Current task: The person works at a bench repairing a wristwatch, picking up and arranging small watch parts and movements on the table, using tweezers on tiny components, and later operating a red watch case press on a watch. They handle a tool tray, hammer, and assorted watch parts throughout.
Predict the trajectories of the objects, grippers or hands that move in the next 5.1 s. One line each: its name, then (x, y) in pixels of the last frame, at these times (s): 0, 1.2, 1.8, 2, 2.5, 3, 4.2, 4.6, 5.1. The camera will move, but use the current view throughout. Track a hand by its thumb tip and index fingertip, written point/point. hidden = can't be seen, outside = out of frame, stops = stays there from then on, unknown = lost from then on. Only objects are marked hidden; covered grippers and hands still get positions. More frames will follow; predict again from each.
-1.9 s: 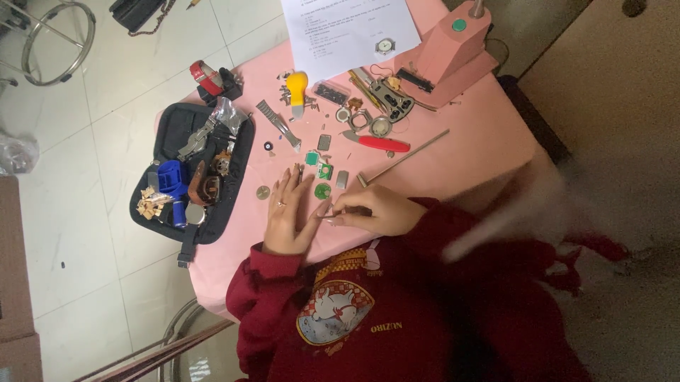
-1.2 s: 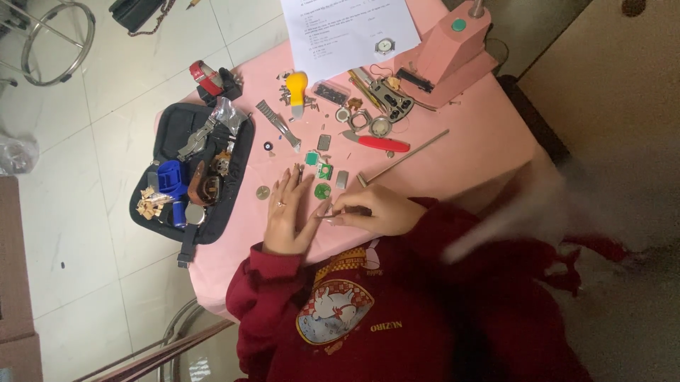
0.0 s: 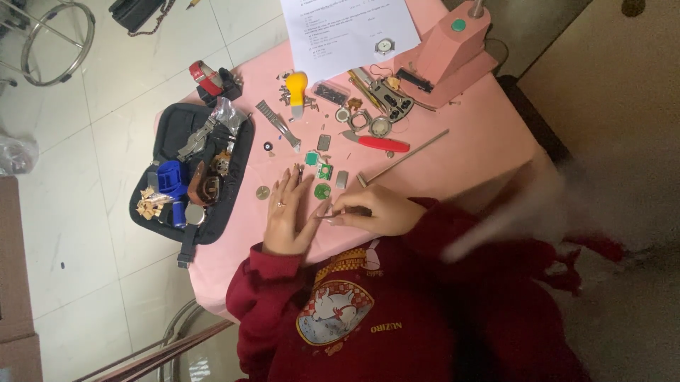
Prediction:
metal tweezers: (346, 212) (346, 212) (346, 212) (346, 212) (355, 184) (412, 150) (434, 155) stops
small watchmaker's hammer: (401, 160) (401, 160) (401, 160) (401, 160) (401, 160) (401, 160) (396, 171) (396, 170) (493, 146)
left hand: (326, 209)/(315, 177) (326, 209)/(315, 176) (326, 209)/(315, 177) (326, 209)/(315, 177) (302, 202)/(299, 181) (318, 205)/(309, 179) stops
right hand: (338, 218)/(336, 221) (337, 219)/(335, 221) (338, 219)/(334, 220) (338, 219)/(335, 220) (349, 190)/(351, 177) (398, 151)/(400, 129) (395, 169)/(406, 158) (399, 161)/(414, 157) (458, 217)/(466, 132)

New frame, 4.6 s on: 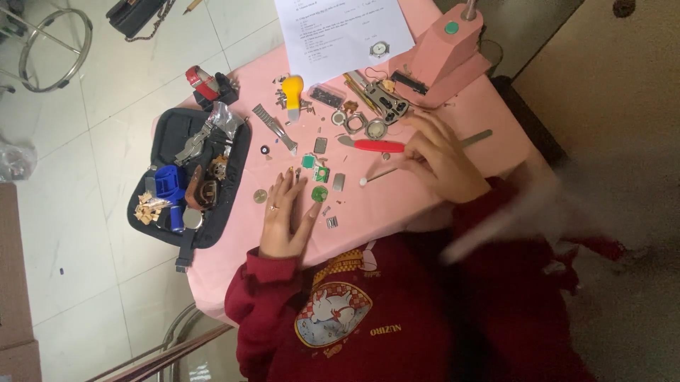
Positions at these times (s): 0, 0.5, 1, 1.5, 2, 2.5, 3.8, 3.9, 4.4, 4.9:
small watchmaker's hammer: (391, 171) (482, 145) (492, 125) (456, 122) (429, 127) (428, 128) (425, 129) (425, 129) (424, 152) (395, 173)
left hand: (319, 209)/(307, 181) (318, 210)/(306, 179) (302, 211)/(294, 187) (281, 205)/(282, 199) (281, 207)/(282, 202) (276, 210)/(279, 201) (280, 208)/(286, 212) (278, 208)/(285, 214) (278, 211)/(286, 229) (285, 212)/(289, 229)
right hand: (396, 163)/(410, 158) (455, 217)/(460, 133) (462, 235)/(476, 160) (457, 126)/(457, 156) (436, 136)/(436, 155) (434, 136)/(434, 154) (432, 137)/(429, 152) (432, 136)/(429, 153) (424, 157)/(426, 169) (401, 171)/(402, 173)

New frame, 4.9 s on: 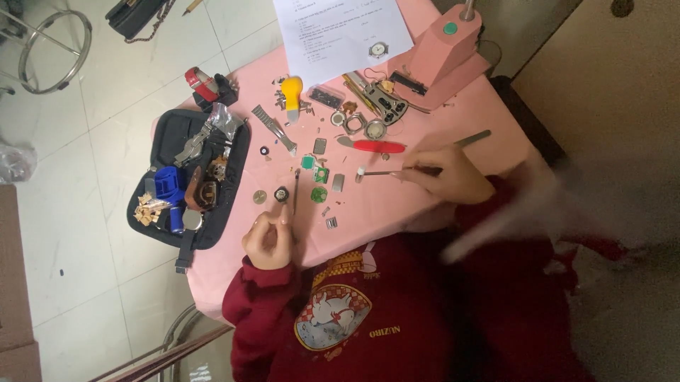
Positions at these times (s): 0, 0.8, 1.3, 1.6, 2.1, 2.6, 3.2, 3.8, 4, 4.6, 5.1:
small watchmaker's hammer: (393, 173) (356, 166) (356, 170) (360, 169) (362, 174) (363, 177) (364, 176) (363, 175) (365, 175) (360, 178) (361, 179)
left hand: (284, 212)/(288, 230) (264, 159)/(256, 168) (292, 173)/(276, 179) stops
right hand: (400, 171)/(401, 173) (369, 170)/(368, 170) (368, 169)/(370, 171) (372, 168)/(376, 169) (371, 174)/(372, 170) (370, 177)/(373, 176) (370, 176)/(374, 175) (372, 173)/(375, 174) (373, 172)/(378, 175) (371, 175)/(377, 177) (369, 177)/(377, 177)

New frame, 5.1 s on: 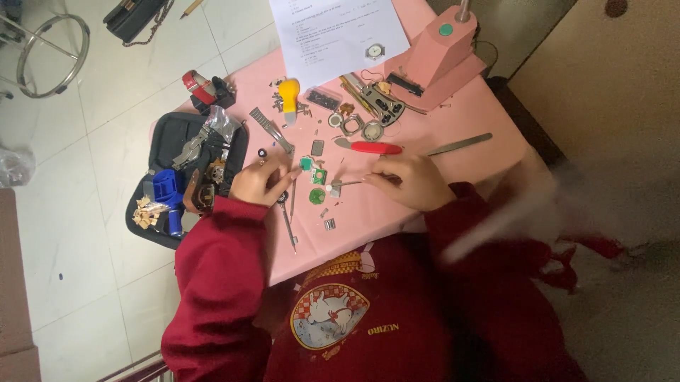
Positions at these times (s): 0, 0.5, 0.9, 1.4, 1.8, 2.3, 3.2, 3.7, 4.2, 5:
small watchmaker's hammer: (361, 181) (362, 182) (362, 184) (362, 185) (360, 182) (362, 168) (361, 161) hidden hidden hidden
red and black watch case press: (208, 91) (208, 91) (208, 91) (208, 91) (208, 91) (208, 91) (202, 89) (184, 94) (182, 136) (191, 158)
round green circuit board: (317, 196) (317, 196) (317, 196) (317, 196) (317, 196) (317, 196) (317, 196) (308, 197) (311, 196) (307, 184)
left hand: (298, 175)/(281, 179) (297, 176)/(281, 178) (298, 175)/(281, 179) (298, 175)/(281, 179) (298, 175)/(280, 180) (236, 126)/(229, 121) (196, 93)/(177, 67) (177, 88)/(157, 62) (175, 129)/(146, 106) (184, 144)/(159, 135)
right hand: (370, 179)/(377, 179) (369, 180)/(376, 181) (368, 182)/(374, 182) (367, 184)/(374, 183) (370, 181)/(375, 180) (369, 170)/(370, 165) (363, 158)/(367, 151) (309, 199)/(304, 189) (303, 188)/(308, 184) (302, 197)/(298, 182)

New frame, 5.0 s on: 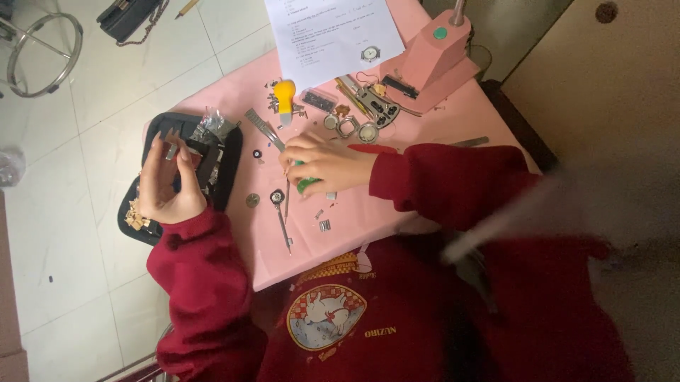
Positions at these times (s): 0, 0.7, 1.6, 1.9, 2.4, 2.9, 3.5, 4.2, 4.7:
red and black watch case press: (191, 159) (191, 159) (192, 158) (191, 159) (195, 160) (194, 163) (197, 162) (226, 167) (279, 186)
round green circuit board: (307, 186) (289, 147) stops
teal square watch module: (299, 163) hidden (303, 137) stops
silver precision screwdriver: (284, 228) (284, 228) (284, 228) (284, 228) (284, 228) (284, 228) (284, 228) (299, 152) (306, 115)
left hand: (184, 145)/(159, 136) (185, 149)/(159, 140) (182, 152)/(157, 141) (178, 152)/(154, 142) (182, 152)/(158, 142) (185, 154)/(161, 145) (190, 153)/(168, 144) (222, 160)/(206, 148) (265, 188)/(260, 177)
right hand: (302, 198)/(298, 183) (284, 158)/(284, 147) (290, 122)/(297, 110) (287, 132)/(293, 117) (261, 178)/(260, 156) (254, 195)/(240, 172) (260, 154)/(258, 138) (292, 115)/(306, 112) (312, 117)/(325, 109)

